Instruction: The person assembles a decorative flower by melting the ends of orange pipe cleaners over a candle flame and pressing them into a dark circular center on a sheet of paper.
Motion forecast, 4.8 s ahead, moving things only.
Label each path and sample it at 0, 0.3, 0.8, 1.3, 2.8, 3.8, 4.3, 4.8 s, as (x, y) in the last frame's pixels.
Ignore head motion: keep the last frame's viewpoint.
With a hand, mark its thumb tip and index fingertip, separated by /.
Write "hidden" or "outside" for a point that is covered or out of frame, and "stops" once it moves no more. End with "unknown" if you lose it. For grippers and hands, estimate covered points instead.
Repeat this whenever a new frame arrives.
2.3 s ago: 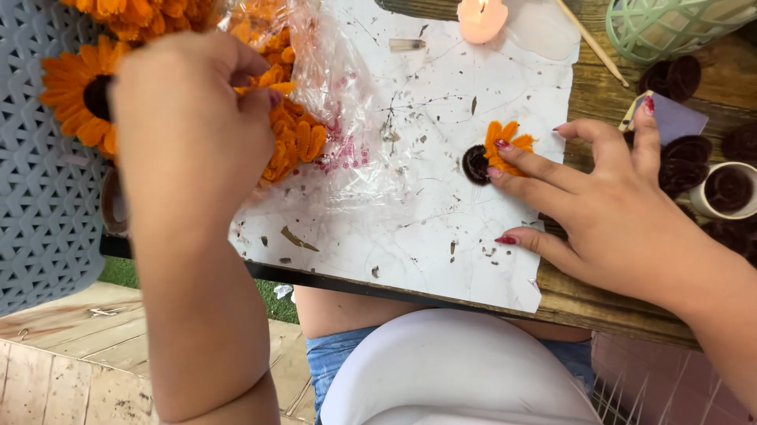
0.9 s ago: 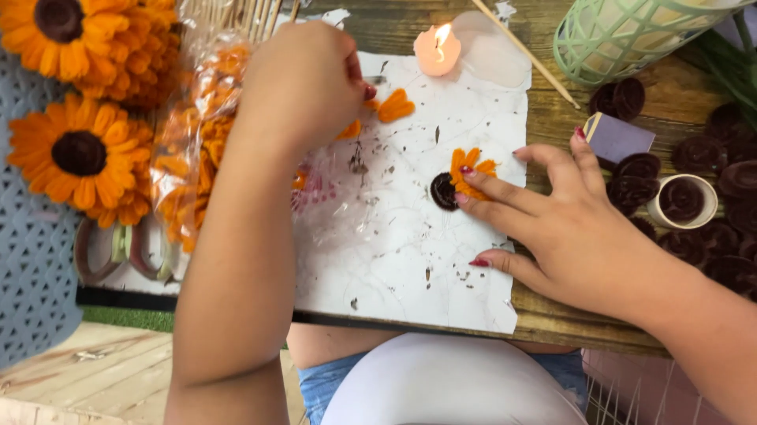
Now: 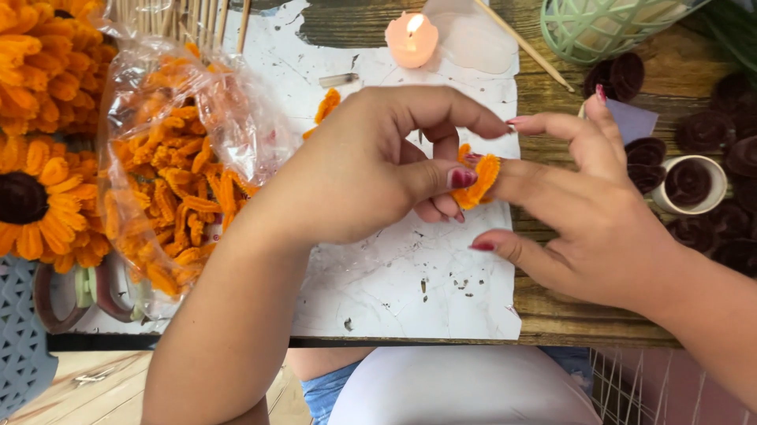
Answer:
orange pipe cleaner petal: (478, 182) (522, 181) (520, 183) (435, 167) (432, 161) hidden hidden hidden
left hand: (467, 171)/(502, 135) (511, 186)/(523, 164) (515, 186)/(512, 183) (421, 155)/(440, 160) (379, 61)/(354, 65) (403, 167)/(428, 172) (409, 167)/(415, 170) (367, 59)/(365, 43)
right hand: (481, 239)/(481, 192) (508, 210)/(503, 230) (510, 203)/(501, 210) (462, 243)/(447, 187) (477, 205)/(473, 172) (453, 224)/(437, 174) (439, 223)/(438, 169) (447, 205)/(459, 160)

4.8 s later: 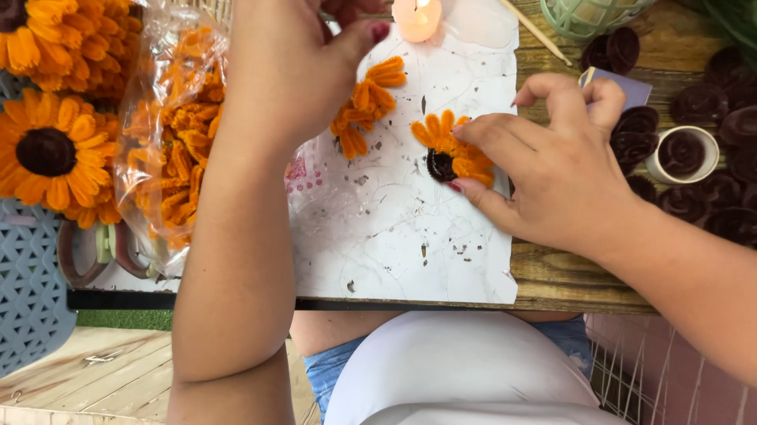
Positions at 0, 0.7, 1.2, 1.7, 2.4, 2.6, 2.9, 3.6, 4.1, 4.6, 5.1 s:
partly built orange flower with dark center: (453, 153) (460, 143) (460, 143) (460, 143) (460, 143) (460, 143) (460, 143) (460, 143) (460, 143) (477, 146) (475, 142)
orange pipe cleaner petal: hidden (402, 25) (440, 107) (450, 112) (451, 116) (450, 120) (454, 113) (450, 111) (450, 111) (464, 117) (462, 115)
orange pipe cleaner petal: hidden hidden hidden hidden hidden hidden hidden hidden (378, 92) (361, 34) (437, 75)
left hand: (382, 26)/(380, 9) (395, 36)/(370, 36) (448, 123)/(451, 107) (458, 125)/(439, 123) (436, 123)/(448, 128) (434, 118)/(443, 124) (424, 124)/(437, 115) (427, 103)/(437, 100) (374, 97)/(363, 89) (360, 45)/(372, 45) (459, 95)/(448, 64)
right hand: (455, 176)/(467, 130) (446, 178)/(452, 144) (442, 189)/(462, 128) (446, 189)/(469, 142) (451, 195)/(463, 134) (450, 193)/(462, 134) (453, 186)/(463, 122) (461, 184)/(463, 122) (466, 173)/(469, 123) (468, 162)/(485, 132) (466, 154)/(480, 103)

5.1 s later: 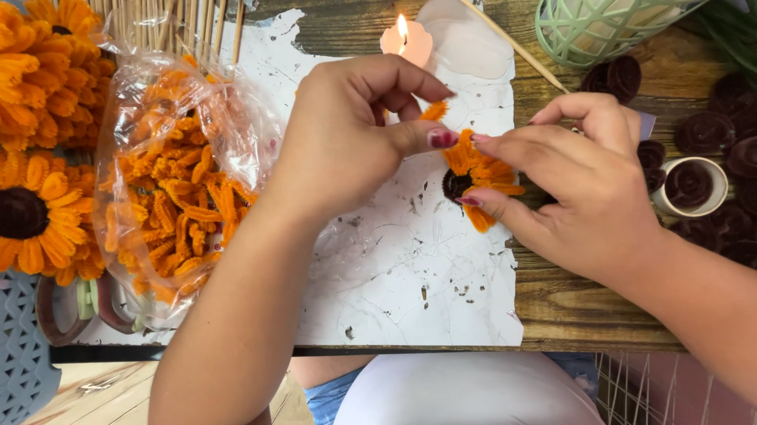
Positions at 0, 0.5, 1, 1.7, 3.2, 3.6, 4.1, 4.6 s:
partly built orange flower with dark center: (475, 181) (485, 194) (485, 194) (485, 194) (469, 178) stops
orange pipe cleaner petal: (433, 113) (514, 150) (498, 162) (449, 155) (447, 153) (463, 152) hidden hidden
orange pipe cleaner petal: hidden hidden hidden hidden (379, 94) (411, 105) (468, 150) (463, 149)
left hand: (457, 134)/(444, 101) (502, 159)/(485, 157) (485, 168)/(515, 157) (424, 161)/(441, 165) (379, 97)/(354, 94) (426, 124)/(446, 82) (476, 161)/(470, 156) (455, 155)/(437, 155)
right hand: (467, 193)/(479, 140) (500, 177)/(504, 189) (496, 185)/(498, 193) (468, 211)/(460, 164) (453, 215)/(476, 138) (465, 210)/(494, 167) (451, 212)/(481, 170) (453, 216)/(474, 161)

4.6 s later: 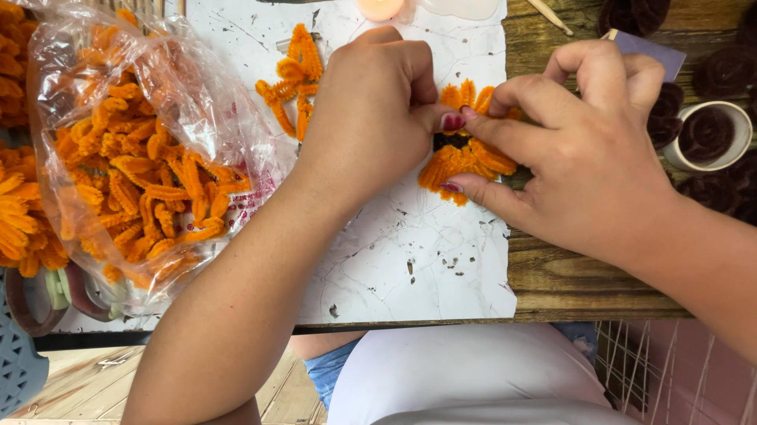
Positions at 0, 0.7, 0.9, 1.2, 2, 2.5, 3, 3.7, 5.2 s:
partly built orange flower with dark center: (465, 142) (477, 159) (467, 149) stops
short translucent glue stick: (290, 44) hidden hidden hidden hidden (302, 10) outside outside outside
orange pipe cleaner petal: (453, 104) (449, 119) (442, 112) stops
left hand: (446, 112)/(423, 113) (378, 8)/(390, 5) (332, 17)/(328, 6) (241, 19)/outside (322, 57)/(293, 63) (295, 15)/outside outside outside outside
right hand: (444, 182)/(466, 116) (459, 177)/(486, 104) (464, 186)/(463, 117) (459, 197)/(462, 120) (460, 198)/(458, 125) (461, 198)/(457, 122) (466, 198)/(459, 121) (470, 200)/(460, 124) (475, 197)/(463, 123)

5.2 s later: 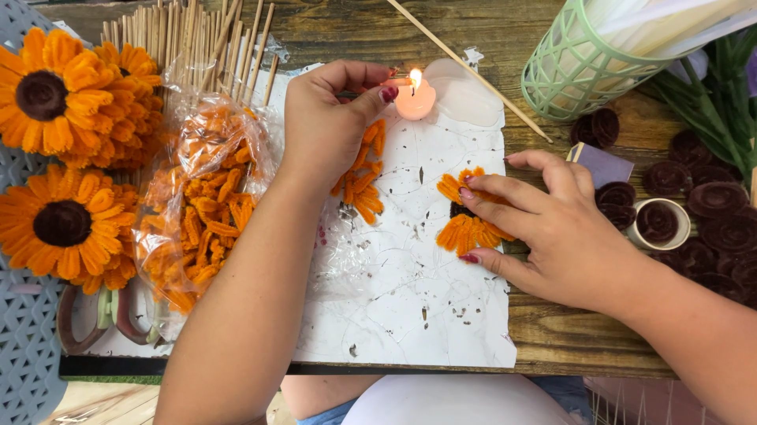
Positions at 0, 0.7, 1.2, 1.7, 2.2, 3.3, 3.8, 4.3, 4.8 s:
short translucent glue stick: (400, 80) (400, 81) (398, 81) (398, 82) (398, 82) hidden (458, 210) hidden hidden
left hand: (395, 90)/(392, 78) (393, 91)/(390, 77) (396, 88)/(391, 80) (393, 92)/(390, 79) (393, 91)/(390, 79) (439, 232)/(450, 240) (448, 204)/(444, 212) (465, 201)/(428, 209) (477, 210)/(446, 204)

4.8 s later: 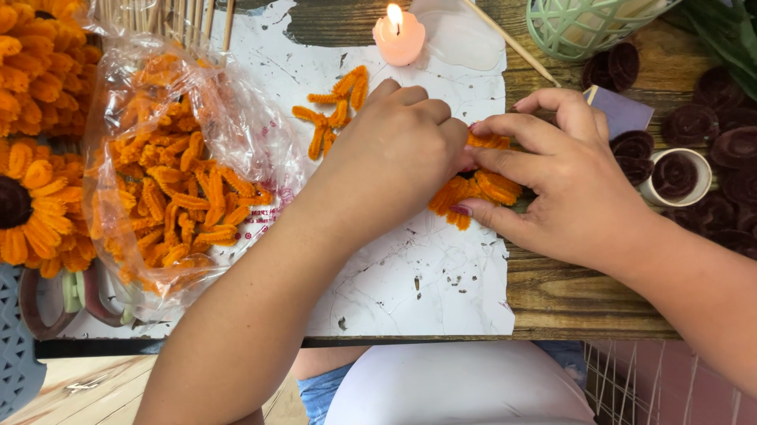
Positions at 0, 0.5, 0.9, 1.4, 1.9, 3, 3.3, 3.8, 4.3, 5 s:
orange pipe cleaner petal: hidden hidden (349, 83) (382, 76) (440, 171) (439, 194) (437, 191) (433, 186) stops
orange pipe cleaner petal: hidden hidden hidden hidden hidden hidden hidden hidden (346, 98) (435, 157)
left hand: (473, 158)/(438, 152) (336, 8)/(334, 8) (316, 32)/(314, 23) (379, 73)/(366, 83) (412, 166)/(439, 176) (418, 183)/(431, 194) (428, 172)/(427, 174) (373, 130)/(402, 135) (339, 101)/(326, 96) (413, 155)/(441, 156)

